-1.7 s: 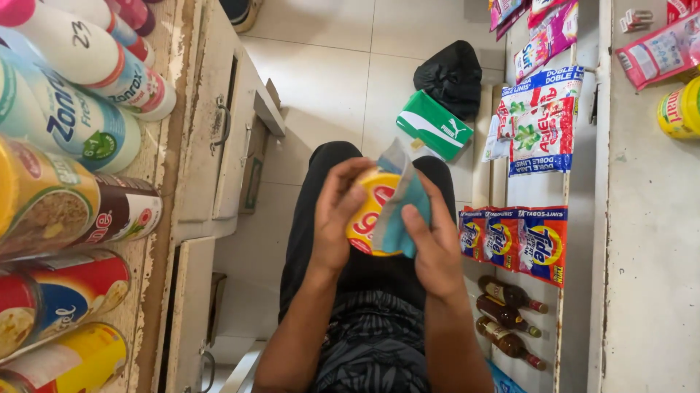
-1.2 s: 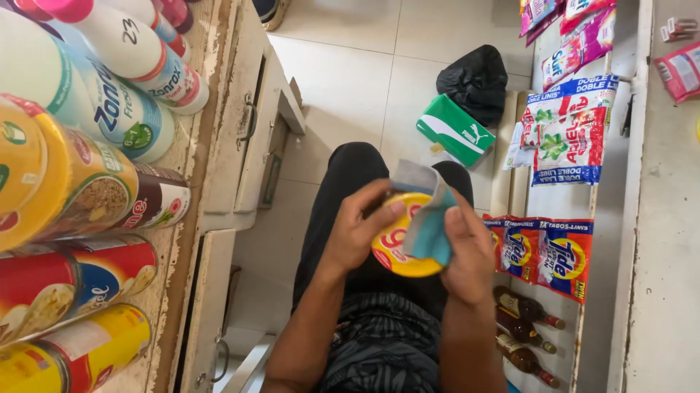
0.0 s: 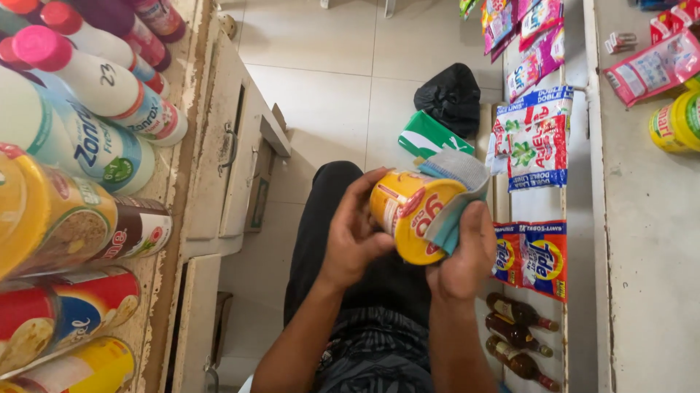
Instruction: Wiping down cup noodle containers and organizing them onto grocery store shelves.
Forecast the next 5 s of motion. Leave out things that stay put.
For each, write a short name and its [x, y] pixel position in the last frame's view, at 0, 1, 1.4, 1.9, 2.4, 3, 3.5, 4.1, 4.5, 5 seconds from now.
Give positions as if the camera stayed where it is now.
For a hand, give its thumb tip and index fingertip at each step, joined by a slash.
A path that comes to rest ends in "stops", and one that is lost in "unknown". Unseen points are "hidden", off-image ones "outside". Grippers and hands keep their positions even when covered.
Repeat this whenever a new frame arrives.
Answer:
yellow Lucky Me cup noodle: [417, 214] [392, 192] [414, 183] [406, 198] [417, 216] [436, 258] [413, 219] [406, 213] [428, 241] [424, 245]
blue and grey wiping cloth: [456, 196] [420, 202] [420, 207] [424, 216] [438, 220] [470, 238] [457, 241] [432, 234] [463, 240] [456, 233]
left hand: [389, 243]/[382, 169] [364, 202]/[372, 160] [392, 210]/[385, 168] [387, 214]/[378, 170] [409, 220]/[403, 179] [414, 257]/[431, 213] [376, 217]/[396, 180] [374, 222]/[387, 180] [398, 238]/[417, 198] [394, 239]/[410, 195]
right hand: [481, 207]/[459, 188] [413, 234]/[421, 184] [403, 238]/[418, 191] [414, 240]/[422, 194] [429, 235]/[439, 191] [496, 246]/[497, 198] [445, 270]/[460, 251] [449, 262]/[442, 213] [474, 253]/[491, 193] [495, 269]/[480, 187]

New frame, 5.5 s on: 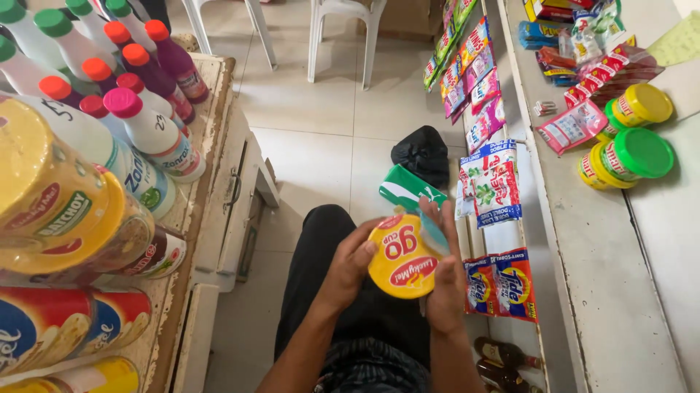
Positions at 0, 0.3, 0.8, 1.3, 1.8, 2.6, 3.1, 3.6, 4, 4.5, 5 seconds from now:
yellow Lucky Me cup noodle: [405, 255] [391, 232] [398, 239] [409, 240] [415, 264] [404, 258] [401, 258] [410, 266] [381, 237] [408, 288] [405, 286]
blue and grey wiping cloth: [433, 233] [433, 228] [440, 240] [451, 243] [443, 268] [429, 245] [428, 243] [439, 243] [414, 258] [424, 258] [424, 259]
left hand: [373, 246]/[392, 223] [356, 234]/[372, 205] [364, 239]/[382, 208] [374, 240]/[386, 206] [394, 259]/[405, 219] [387, 260]/[393, 219] [392, 263]/[396, 217] [399, 274]/[399, 219] [358, 244]/[365, 212] [399, 284]/[408, 249] [399, 273]/[408, 246]
right hand: [449, 260]/[446, 205] [438, 281]/[438, 214] [456, 288]/[446, 213] [471, 290]/[454, 211] [496, 250]/[454, 205] [427, 251]/[453, 222] [423, 252]/[441, 223] [441, 264]/[443, 232] [418, 284]/[429, 243] [430, 279]/[424, 241] [426, 272]/[423, 243]

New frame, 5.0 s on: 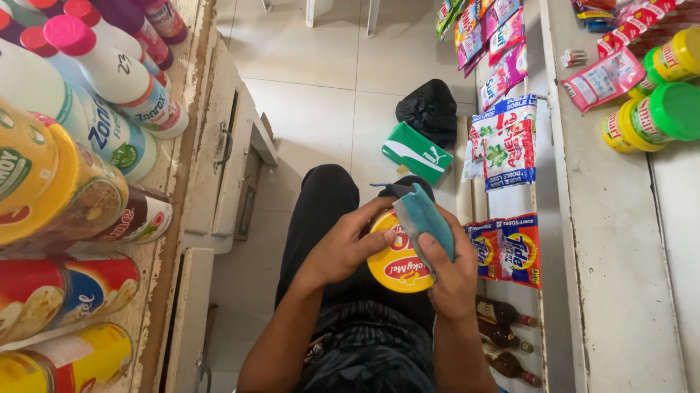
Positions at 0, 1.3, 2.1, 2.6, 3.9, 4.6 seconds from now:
yellow Lucky Me cup noodle: [401, 250] [391, 222] [413, 238] [421, 230] [414, 208] [414, 205]
blue and grey wiping cloth: [422, 222] [422, 223] [451, 205] [456, 208] [431, 244] [449, 224]
left hand: [395, 238]/[405, 207] [383, 228]/[375, 177] [407, 244]/[399, 195] [425, 243]/[417, 188] [398, 212]/[394, 187] [431, 258]/[397, 185]
right hand: [425, 236]/[422, 205] [422, 242]/[437, 201] [448, 227]/[454, 211] [452, 221]/[490, 193] [444, 237]/[448, 211] [444, 233]/[449, 209]

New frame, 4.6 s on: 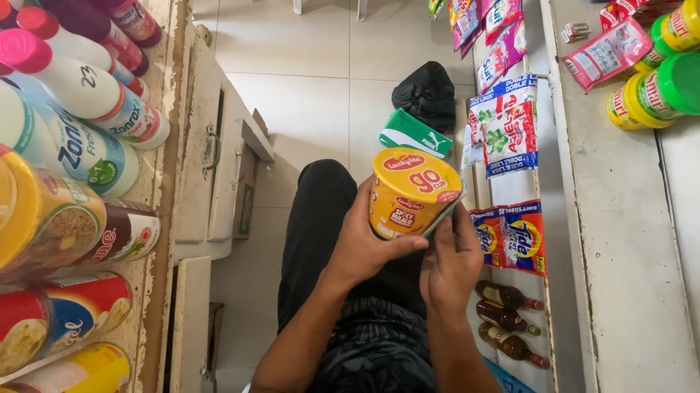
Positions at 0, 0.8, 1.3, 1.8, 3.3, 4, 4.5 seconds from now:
yellow Lucky Me cup noodle: [410, 194] [402, 199] [398, 194] [379, 185] [412, 221] [402, 217] [414, 214]
blue and grey wiping cloth: [448, 211] [436, 226] [436, 215] [416, 209] [436, 267] [437, 244] [447, 247]
left hand: [429, 249]/[392, 174] [427, 243]/[396, 194] [420, 236]/[393, 195] [407, 225]/[377, 188] [407, 277]/[400, 188] [406, 271]/[392, 197] [418, 263]/[401, 183]
right hand: [443, 221]/[448, 195] [442, 223]/[439, 201] [439, 221]/[431, 201] [418, 221]/[415, 199] [446, 258]/[454, 219] [426, 249]/[444, 208] [457, 235]/[458, 212]

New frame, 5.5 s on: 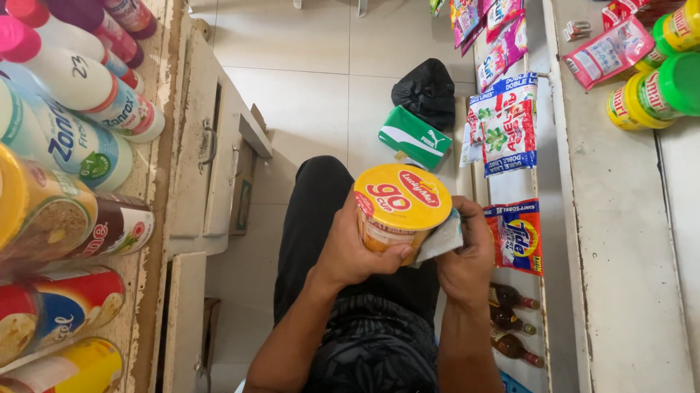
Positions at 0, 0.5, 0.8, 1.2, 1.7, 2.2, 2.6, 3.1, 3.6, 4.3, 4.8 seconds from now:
yellow Lucky Me cup noodle: [399, 211] [405, 191] [405, 205] [399, 190] [420, 246] [401, 215] [418, 205] [403, 207] [404, 172] [429, 213] [421, 200]
blue and grey wiping cloth: [443, 237] [444, 203] [449, 205] [422, 208] [464, 237] [432, 235] [442, 217] [463, 212] [436, 213] [482, 219] [466, 198]
left hand: [412, 258]/[385, 198] [423, 235]/[385, 168] [400, 228]/[384, 162] [399, 206]/[360, 149] [413, 278]/[424, 185] [395, 225]/[381, 154] [387, 218]/[389, 156] [416, 254]/[376, 162] [377, 175]/[400, 170] [434, 264]/[404, 152] [435, 244]/[407, 155]
right hand: [420, 232]/[448, 208] [435, 228]/[448, 193] [443, 228]/[441, 199] [422, 228]/[444, 187] [492, 211]/[469, 187] [439, 242]/[461, 212] [467, 222]/[463, 179] [433, 232]/[431, 206] [394, 233]/[404, 214] [492, 213]/[462, 204] [498, 214]/[464, 198]

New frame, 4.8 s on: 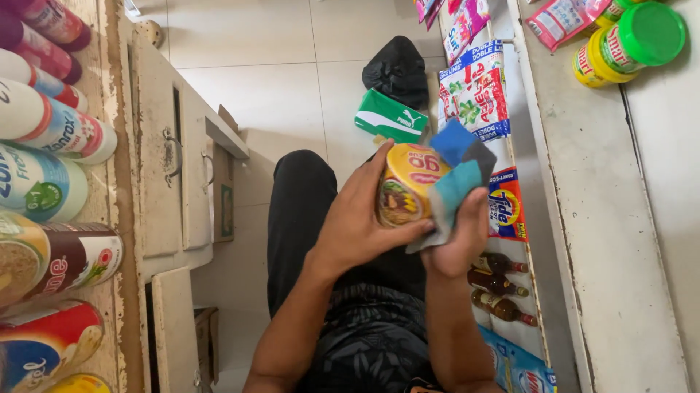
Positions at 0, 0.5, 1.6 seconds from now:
blue and grey wiping cloth: [457, 178] [450, 191] [449, 185]
left hand: [430, 228]/[392, 140] [433, 224]/[390, 139] [391, 198]/[379, 152]
right hand: [491, 190]/[455, 179] [483, 175]/[455, 157] [477, 193]/[440, 183]

